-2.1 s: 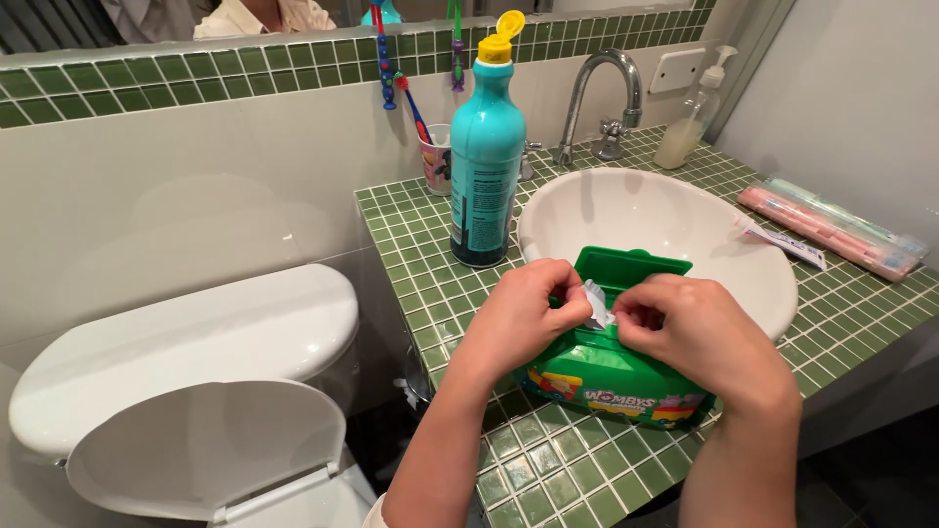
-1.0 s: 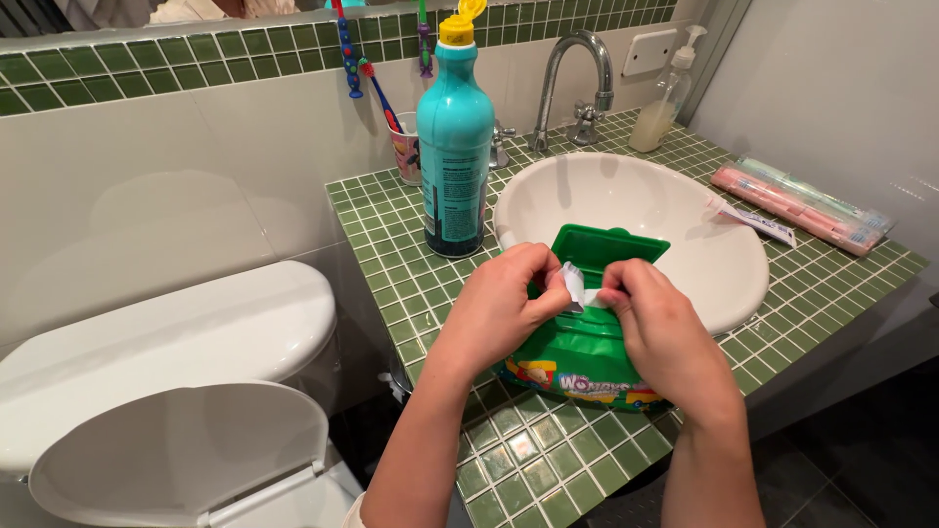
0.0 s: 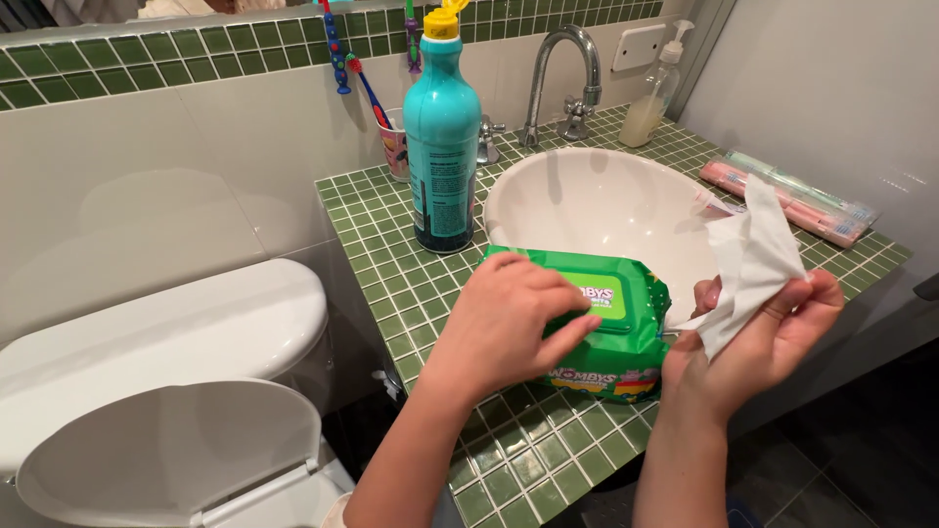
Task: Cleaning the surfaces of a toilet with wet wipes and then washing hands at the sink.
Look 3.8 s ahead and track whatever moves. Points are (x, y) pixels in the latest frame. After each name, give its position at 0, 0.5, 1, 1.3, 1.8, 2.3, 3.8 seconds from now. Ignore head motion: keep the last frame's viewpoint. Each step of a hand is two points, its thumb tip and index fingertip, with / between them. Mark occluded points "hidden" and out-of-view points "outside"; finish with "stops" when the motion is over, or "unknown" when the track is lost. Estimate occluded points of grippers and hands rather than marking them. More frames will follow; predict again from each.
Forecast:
green wet wipes pack: (590, 320) (547, 308) (547, 308) hidden hidden hidden hidden
white wet wipe: (750, 267) (639, 412) outside outside outside outside outside
left hand: (595, 319)/(581, 313) outside/(565, 443) outside outside outside outside outside
right hand: (809, 284)/(793, 285) (681, 467)/(677, 444) outside outside outside outside outside

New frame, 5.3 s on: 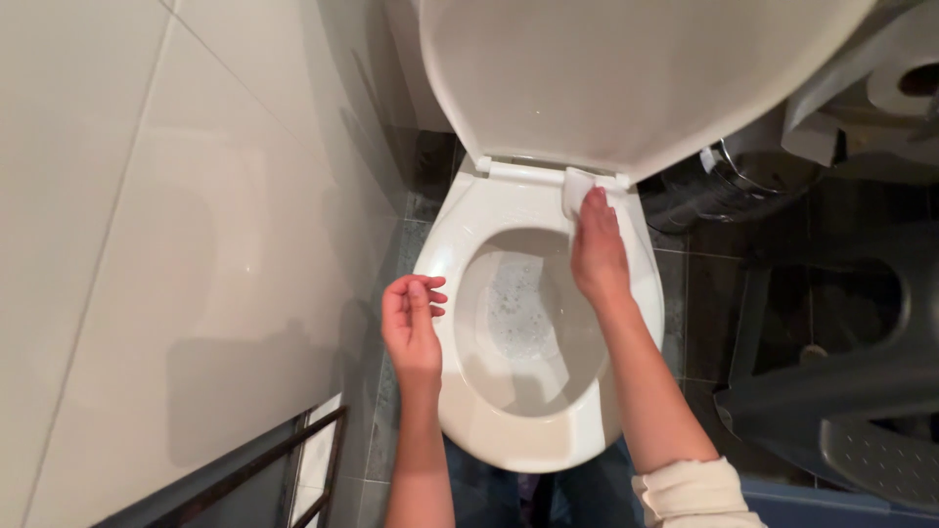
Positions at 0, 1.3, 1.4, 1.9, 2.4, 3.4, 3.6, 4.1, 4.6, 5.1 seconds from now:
white wet wipe: (581, 191) (443, 402) (453, 412) (526, 440) (627, 341) (531, 198) (449, 209) (515, 271) (539, 311) (546, 343)
left hand: (412, 284)/(424, 282) (346, 361)/(373, 356) (356, 359)/(381, 357) (426, 345)/(441, 351) (428, 337)/(443, 345) (419, 330)/(439, 340) (415, 327)/(435, 337) (494, 283)/(507, 281) (481, 293)/(491, 278) (487, 340)/(520, 344)
right hand: (584, 225)/(585, 203) (447, 443)/(446, 408) (463, 455)/(462, 424) (528, 492)/(540, 473) (620, 380)/(622, 347) (508, 241)/(526, 208) (460, 238)/(462, 218) (541, 268)/(530, 232) (583, 310)/(583, 279) (592, 359)/(603, 366)

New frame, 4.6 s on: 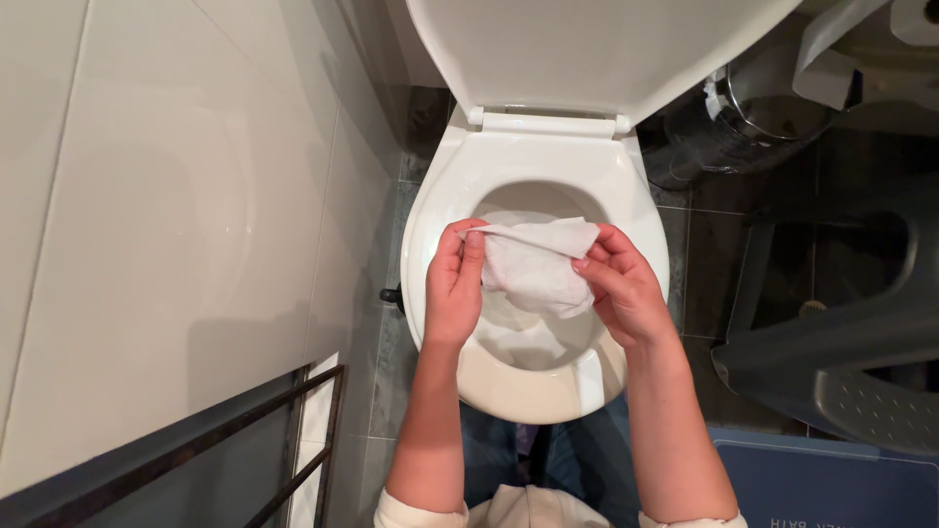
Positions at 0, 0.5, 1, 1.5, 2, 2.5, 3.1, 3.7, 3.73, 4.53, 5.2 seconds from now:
white wet wipe: (534, 263) (541, 293) (524, 415) (516, 393) (426, 242) (503, 177) (581, 160) (653, 297) (651, 302) (526, 401) (474, 391)
left hand: (474, 244)/(485, 229) (480, 290)/(513, 291) (446, 385)/(478, 383) (538, 415)/(513, 364) (487, 253)/(464, 214) (491, 199)/(483, 154) (595, 188)/(585, 146) (656, 323)/(665, 293) (654, 330)/(663, 300) (519, 398)/(525, 380) (381, 382)/(379, 325)
right hand: (580, 262)/(580, 231) (589, 310)/(599, 316) (585, 390)/(567, 403) (539, 380)/(535, 363) (590, 342)/(583, 336) (587, 273)/(581, 266) (612, 261)/(605, 254) (712, 284)/(713, 282) (713, 287)/(714, 285) (538, 407)/(518, 370) (488, 409)/(476, 380)

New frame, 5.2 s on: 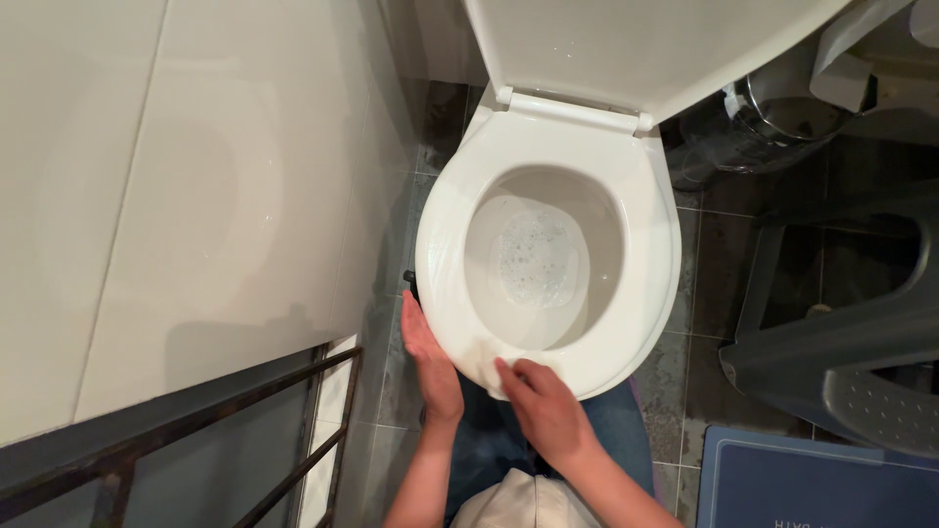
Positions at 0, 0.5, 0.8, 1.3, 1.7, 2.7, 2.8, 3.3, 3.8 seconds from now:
white wet wipe: (494, 368) (431, 261) (445, 268) (448, 193) (546, 48) (588, 21) outside (723, 23) outside
left hand: (409, 351)/(404, 300) (411, 341)/(410, 294) (400, 305)/(398, 267) (414, 310)/(408, 267) (419, 272)/(411, 244) (604, 39)/(597, 31) (599, 18)/(596, 7) (690, 42)/(719, 34) outside
right hand: (508, 386)/(497, 357) (452, 263)/(445, 256) (467, 284)/(462, 268) (466, 215)/(467, 208) (570, 66)/(566, 54) (652, 157)/(658, 139) (650, 191)/(652, 179) (656, 222)/(652, 212) (667, 229)/(665, 220)

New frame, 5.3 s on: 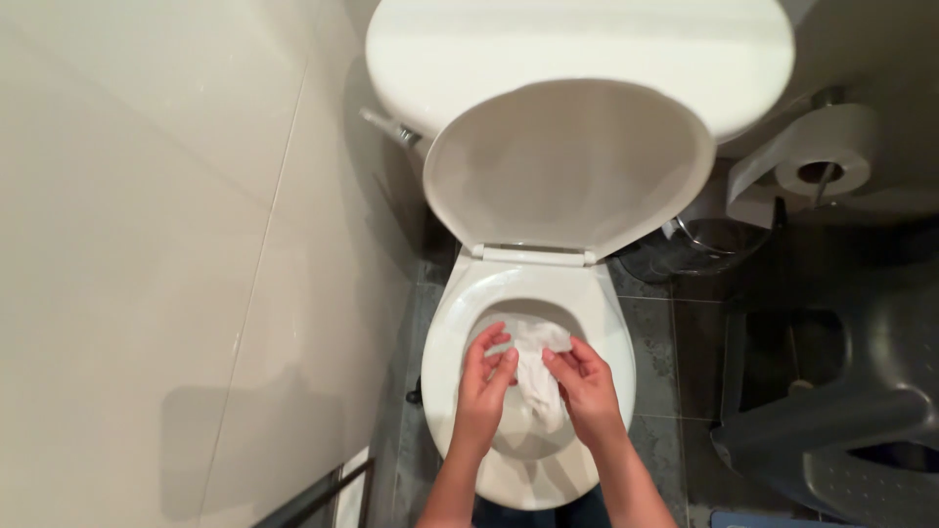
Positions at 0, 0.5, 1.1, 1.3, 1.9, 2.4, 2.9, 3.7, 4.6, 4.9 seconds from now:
white wet wipe: (538, 367) (920, 391) hidden hidden outside outside outside outside outside outside
left hand: (512, 353)/(505, 328) (863, 332)/(865, 302) unknown
right hand: (546, 352)/(543, 339) outside/(921, 408) unknown

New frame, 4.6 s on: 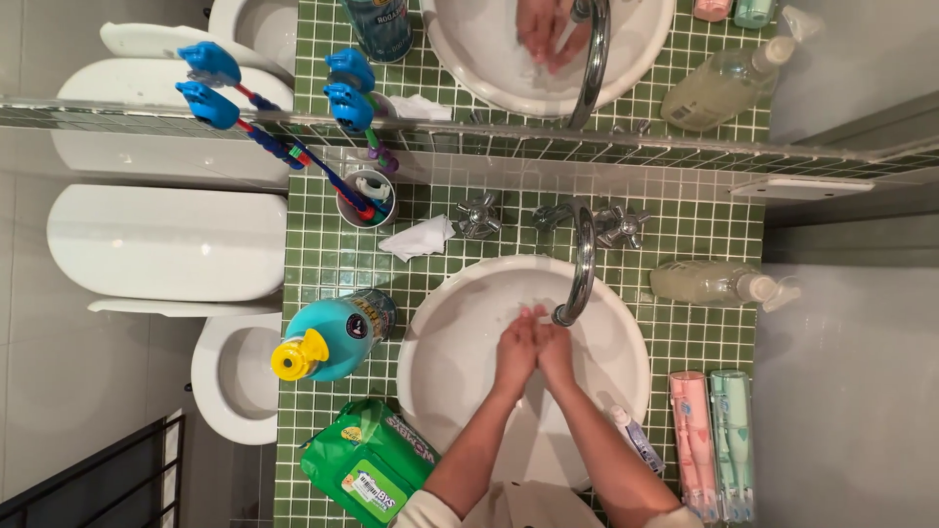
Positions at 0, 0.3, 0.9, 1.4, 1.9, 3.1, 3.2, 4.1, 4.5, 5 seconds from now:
white wet wipe: (533, 317) (535, 317) (526, 343) (523, 338) (525, 340) (524, 323) (524, 319) (533, 335) stops
left hand: (527, 314)/(539, 322) (537, 308)/(541, 325) (519, 330)/(517, 322) (516, 331)/(513, 328) (525, 336)/(519, 327) (518, 325)/(526, 329) (521, 330)/(525, 327) (528, 333)/(520, 320) (519, 326)/(524, 325) (522, 333)/(514, 321)
right hand: (530, 315)/(522, 341) (535, 311)/(526, 320) (526, 327)/(541, 325) (520, 346)/(526, 318) (537, 325)/(533, 327) (532, 327)/(539, 319) (531, 326)/(536, 321) (542, 323)/(544, 314) (527, 332)/(538, 316) (541, 332)/(546, 320)

